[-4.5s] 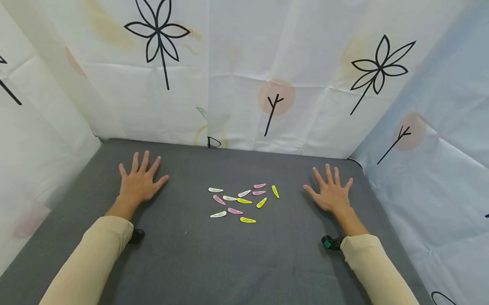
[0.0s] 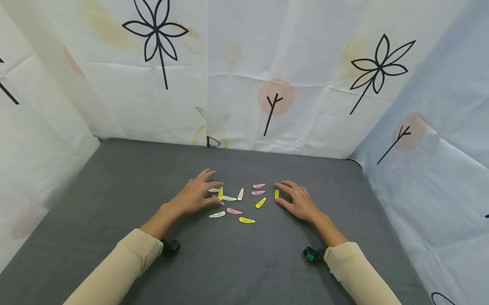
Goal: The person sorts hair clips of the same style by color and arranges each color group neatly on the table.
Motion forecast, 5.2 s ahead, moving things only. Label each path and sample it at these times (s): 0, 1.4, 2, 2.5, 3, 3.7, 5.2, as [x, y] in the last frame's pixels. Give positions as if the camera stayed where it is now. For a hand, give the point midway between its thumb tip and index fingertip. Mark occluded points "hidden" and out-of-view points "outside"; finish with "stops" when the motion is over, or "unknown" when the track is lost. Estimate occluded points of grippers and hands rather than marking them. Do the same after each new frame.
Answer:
yellow hair clip: [221, 193] [173, 193] stops
left hand: [220, 194] [170, 193] [172, 193] [205, 196] [235, 217] [239, 225] [241, 217]

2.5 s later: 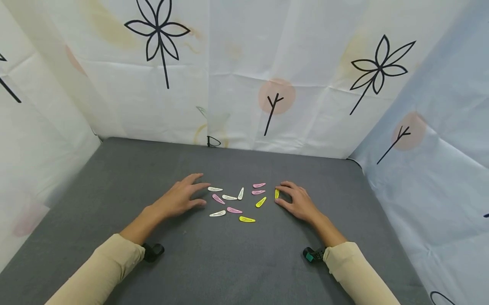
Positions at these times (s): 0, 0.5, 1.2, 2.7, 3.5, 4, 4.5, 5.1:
yellow hair clip: [247, 219] [247, 219] [247, 220] [242, 214] [192, 191] [183, 192] stops
left hand: [206, 195] [236, 216] [240, 225] [242, 216] [191, 192] [181, 193] stops

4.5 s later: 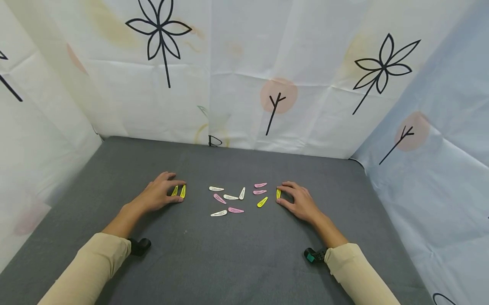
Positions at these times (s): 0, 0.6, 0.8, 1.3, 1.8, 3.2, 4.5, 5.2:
yellow hair clip: [262, 202] [262, 202] [262, 202] [262, 202] [262, 202] [262, 203] [200, 190] [193, 193]
left hand: [182, 193] [183, 191] [191, 190] [232, 203] [254, 210] [264, 202] [199, 191] [192, 194]

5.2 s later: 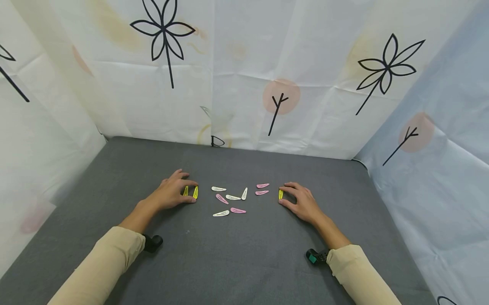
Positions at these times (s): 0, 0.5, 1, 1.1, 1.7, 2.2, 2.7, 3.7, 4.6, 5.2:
yellow hair clip: [280, 195] [281, 195] [281, 194] [281, 194] [281, 197] [279, 198] [278, 197] [279, 196] [232, 193] [204, 196]
right hand: [279, 196] [279, 196] [279, 195] [279, 196] [281, 200] [281, 205] [279, 206] [278, 199] [229, 195] [201, 196]

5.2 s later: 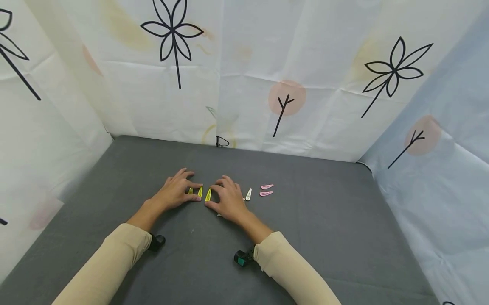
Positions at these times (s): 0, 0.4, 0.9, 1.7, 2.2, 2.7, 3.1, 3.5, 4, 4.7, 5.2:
left hand: [199, 193] [199, 194] [199, 193] [199, 194] [198, 194] [198, 194] [198, 194] [199, 193] [199, 193] [210, 194] [221, 200]
right hand: [205, 196] [205, 193] [208, 192] [258, 188] [266, 195] stops

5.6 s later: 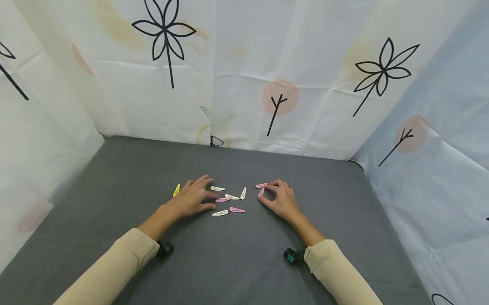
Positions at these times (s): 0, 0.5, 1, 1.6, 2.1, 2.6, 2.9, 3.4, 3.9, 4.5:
pink hair clip: [222, 200] [223, 198] [223, 198] [224, 199] [223, 199] [192, 204] [178, 210] [170, 210] stops
left hand: [216, 204] [218, 202] [221, 200] [223, 201] [221, 200] [192, 205] [177, 212] [168, 212] [169, 211] [176, 211]

